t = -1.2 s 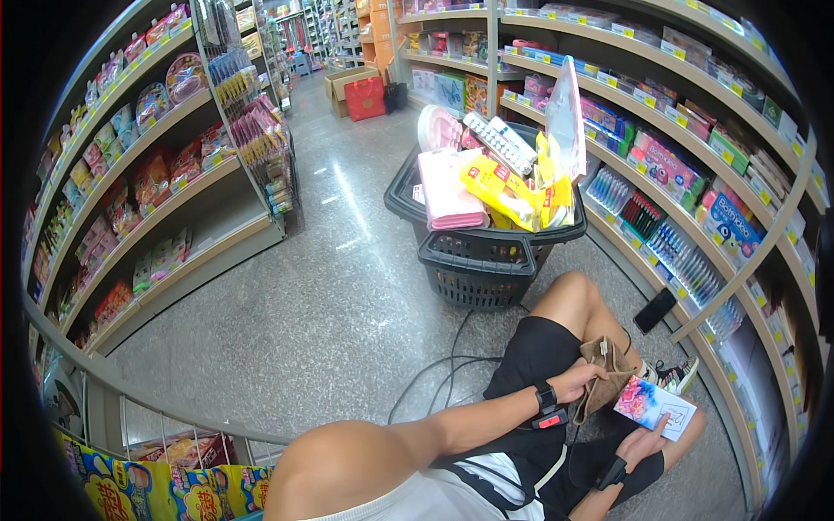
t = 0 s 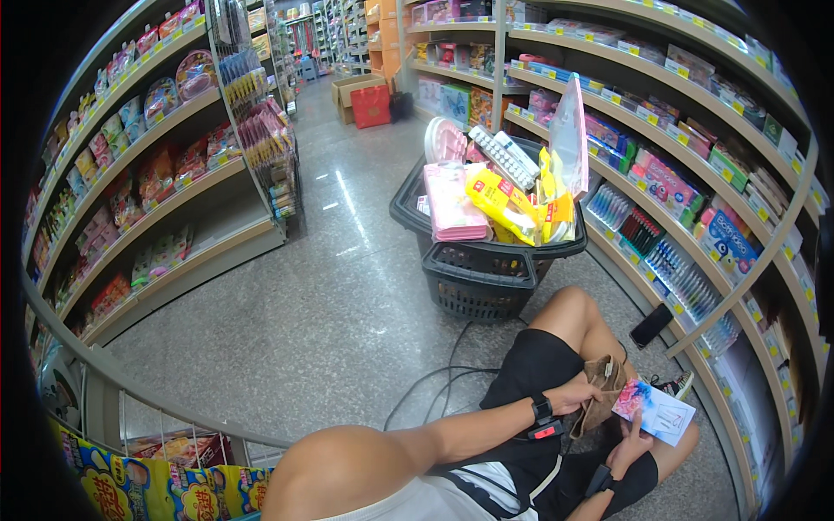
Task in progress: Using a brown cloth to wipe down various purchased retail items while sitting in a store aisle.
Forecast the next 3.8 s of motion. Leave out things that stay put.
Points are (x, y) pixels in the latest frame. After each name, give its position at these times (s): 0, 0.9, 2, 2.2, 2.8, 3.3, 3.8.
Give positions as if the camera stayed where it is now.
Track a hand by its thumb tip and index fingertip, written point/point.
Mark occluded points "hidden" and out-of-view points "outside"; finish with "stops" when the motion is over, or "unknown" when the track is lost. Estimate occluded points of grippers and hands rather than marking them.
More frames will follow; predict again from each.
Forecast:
brown cloth: (599, 391) (601, 384) (601, 378) (601, 379) (596, 399) (593, 411) (592, 418)
left hand: (600, 395)/(612, 376) (601, 390)/(613, 368) (600, 382)/(608, 366) (601, 384)/(609, 367) (600, 400)/(613, 383) (598, 407)/(611, 395) (598, 411)/(611, 401)

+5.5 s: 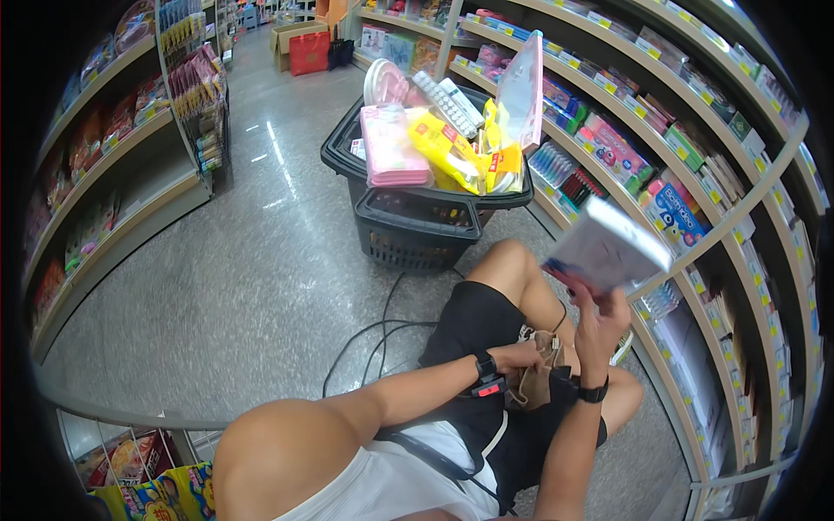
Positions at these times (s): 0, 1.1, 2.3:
brown cloth: (536, 369) (541, 325) (582, 246)
left hand: (540, 366)/(547, 361) (537, 314)/(545, 309) (579, 226)/(582, 224)
right hand: (579, 285)/(587, 277) (592, 238)/(585, 231) (579, 287)/(580, 290)

